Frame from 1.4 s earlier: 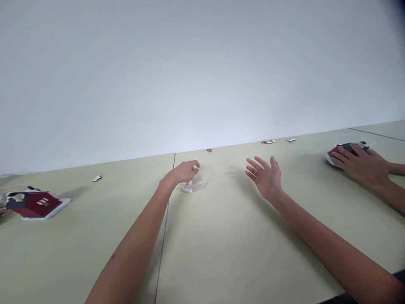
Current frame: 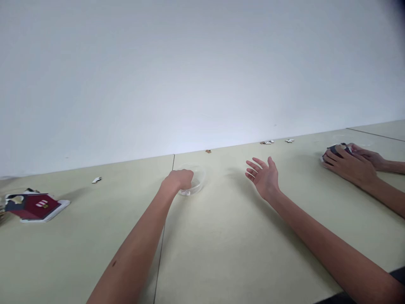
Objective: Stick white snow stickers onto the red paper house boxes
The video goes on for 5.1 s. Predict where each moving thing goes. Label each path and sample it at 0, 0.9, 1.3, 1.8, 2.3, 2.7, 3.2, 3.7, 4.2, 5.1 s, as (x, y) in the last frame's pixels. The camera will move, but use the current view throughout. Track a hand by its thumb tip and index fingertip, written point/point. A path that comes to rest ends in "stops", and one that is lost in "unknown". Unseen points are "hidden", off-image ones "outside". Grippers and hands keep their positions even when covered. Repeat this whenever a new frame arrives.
left hand: (184, 188)/(190, 185) (214, 191)/(210, 195) (213, 193)/(212, 196) (213, 193)/(213, 197) (212, 192)/(215, 200) (214, 193)/(216, 198) (214, 194)/(216, 201) stops
right hand: (269, 157)/(254, 159) (218, 202)/(215, 194) (215, 202)/(214, 200) (216, 202)/(214, 199) (219, 199)/(213, 195) (219, 200)/(216, 196) stops

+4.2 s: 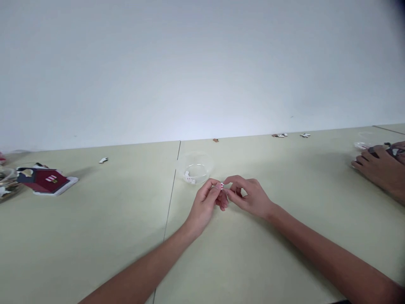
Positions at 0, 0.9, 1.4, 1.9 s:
left hand: (221, 183)/(223, 192) (223, 183)/(224, 192) (222, 183)/(220, 190) (222, 184)/(222, 183)
right hand: (227, 191)/(224, 186) (226, 190)/(225, 186) (232, 183)/(230, 183) (332, 138)/(332, 137)

